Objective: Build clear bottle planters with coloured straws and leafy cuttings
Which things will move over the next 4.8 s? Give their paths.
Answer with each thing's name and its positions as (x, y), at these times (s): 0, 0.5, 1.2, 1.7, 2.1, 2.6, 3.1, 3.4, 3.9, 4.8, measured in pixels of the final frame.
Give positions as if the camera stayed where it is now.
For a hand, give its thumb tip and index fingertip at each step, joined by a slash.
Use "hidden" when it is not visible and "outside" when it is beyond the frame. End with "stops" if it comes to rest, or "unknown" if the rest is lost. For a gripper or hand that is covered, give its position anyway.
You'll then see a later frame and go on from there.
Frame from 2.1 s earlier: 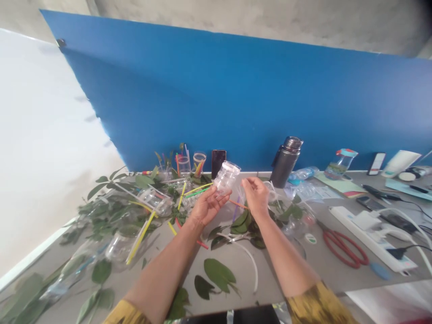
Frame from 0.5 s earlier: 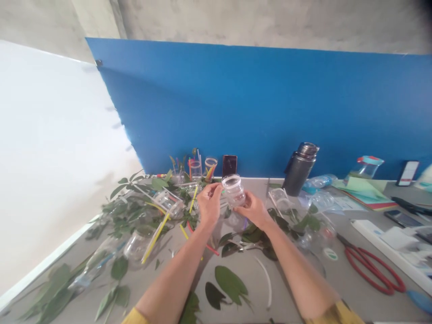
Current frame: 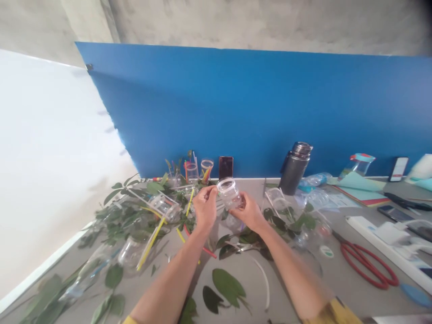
clear cut plastic bottle: (229, 193) (229, 194) (229, 193) (230, 194) (230, 194) (230, 194) (230, 193) (230, 195) (228, 195) (233, 183)
left hand: (215, 189)/(218, 189) (215, 190)/(219, 190) (216, 192)/(218, 192) (216, 192)/(218, 192) (217, 191)/(219, 193) (216, 192)/(218, 193) (220, 187)/(220, 185) (221, 190)/(221, 187) (221, 190)/(218, 185) (224, 180)/(224, 180)
right hand: (230, 210)/(234, 197) (228, 211)/(234, 198) (232, 208)/(237, 196) (231, 209)/(234, 196) (232, 208)/(236, 194) (232, 209)/(235, 196) (233, 211)/(229, 201) (236, 213)/(229, 206) (235, 213)/(228, 200) (235, 198)/(240, 190)

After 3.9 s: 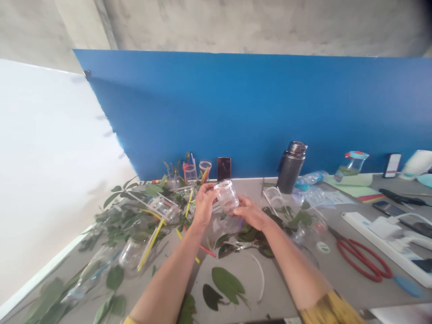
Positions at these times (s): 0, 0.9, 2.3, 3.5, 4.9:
clear cut plastic bottle: (226, 195) (231, 183) (237, 182) (242, 213) (228, 185)
white tape backing strip: hidden hidden hidden (211, 184) (192, 285)
left hand: (219, 190)/(216, 186) (222, 180)/(222, 180) (224, 179)/(227, 179) (201, 171)/(200, 173) (231, 201)/(229, 195)
right hand: (233, 212)/(226, 200) (233, 198)/(238, 190) (236, 197)/(246, 189) (248, 201)/(244, 217) (232, 200)/(229, 195)

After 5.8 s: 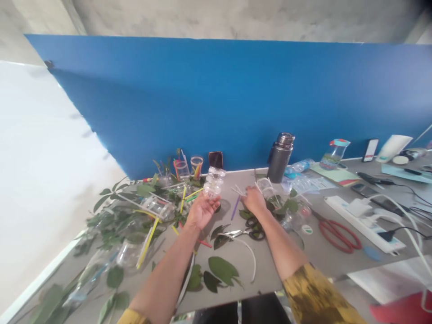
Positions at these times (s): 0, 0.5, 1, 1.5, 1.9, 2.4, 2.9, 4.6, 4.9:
clear cut plastic bottle: (213, 183) (213, 183) (203, 179) (204, 179) (216, 185) (221, 188) stops
orange straw: hidden (241, 186) (224, 194) (230, 188) (234, 181) (232, 182) (234, 182) (239, 188) (235, 188)
left hand: (210, 195)/(208, 192) (210, 193)/(209, 194) (201, 189)/(202, 189) (200, 189)/(201, 187) (216, 196)/(214, 192) (223, 201)/(218, 191) (226, 202)/(219, 192) (226, 204)/(225, 195) (225, 204)/(222, 191)
right hand: (242, 196)/(244, 193) (246, 178)/(247, 179) (232, 193)/(229, 193) (232, 196)/(234, 201) (229, 187)/(232, 192) (226, 191)/(228, 194) (228, 189)/(229, 193) (233, 188)/(234, 190) unknown

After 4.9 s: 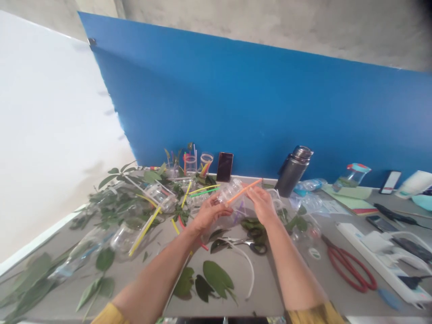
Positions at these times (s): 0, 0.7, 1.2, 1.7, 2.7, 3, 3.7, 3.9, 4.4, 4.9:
clear cut plastic bottle: (230, 193) (229, 197) (232, 195) (239, 195) (222, 182) (224, 183) (224, 184) (227, 186) (225, 184) (232, 193)
orange straw: (243, 192) (246, 197) (245, 194) (248, 192) (222, 169) (224, 170) (225, 171) (228, 173) (224, 172) (235, 180)
white straw: (232, 209) (232, 209) (232, 209) (232, 209) (232, 209) (232, 209) (232, 209) (231, 212) (252, 192) (242, 193)
left hand: (231, 206)/(229, 193) (236, 206)/(229, 198) (234, 206)/(231, 197) (231, 205)/(229, 194) (213, 190)/(217, 189) (214, 190)/(217, 190) (214, 191)/(220, 191) (216, 193)/(220, 192) (216, 192)/(221, 194) (223, 196)/(225, 196)

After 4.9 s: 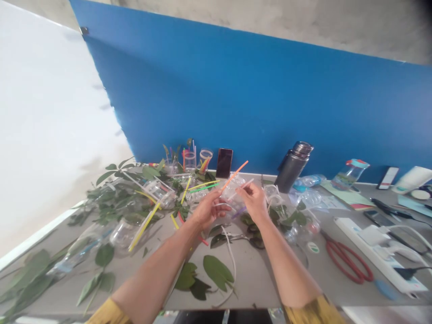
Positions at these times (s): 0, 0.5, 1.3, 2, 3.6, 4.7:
white straw: (242, 188) (241, 190) (239, 192) (236, 194) (237, 193) (232, 186)
left hand: (223, 191)/(225, 192) (228, 196)/(226, 192) (231, 201)/(228, 195) (231, 198)/(226, 197) (230, 199)/(227, 190) (230, 195)/(224, 187)
right hand: (236, 187)/(239, 191) (236, 188)/(244, 187) (239, 187)/(241, 190) (239, 188)/(239, 191) (236, 194)/(236, 191) (252, 180)/(246, 180)

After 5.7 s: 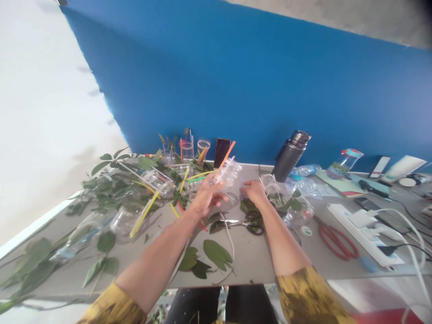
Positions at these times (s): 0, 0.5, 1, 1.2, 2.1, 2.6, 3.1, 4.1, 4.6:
orange straw: (225, 159) (226, 163) (227, 164) (225, 165) (231, 168) (232, 167) (233, 168) (233, 169) (238, 169)
left hand: (227, 181)/(223, 175) (227, 182)/(226, 179) (232, 194)/(225, 180) (232, 193)/(222, 180) (234, 193)/(227, 183) (235, 193)/(227, 178) (230, 190)/(225, 177) (229, 189)/(226, 178) (229, 190)/(219, 172)
right hand: (240, 189)/(242, 187) (245, 172)/(247, 176) (240, 172)/(244, 177) (239, 173)/(243, 179) (237, 176)/(239, 177) (237, 177)/(240, 178) (237, 179)/(239, 177) (239, 179)/(236, 178) (244, 174)/(243, 176)

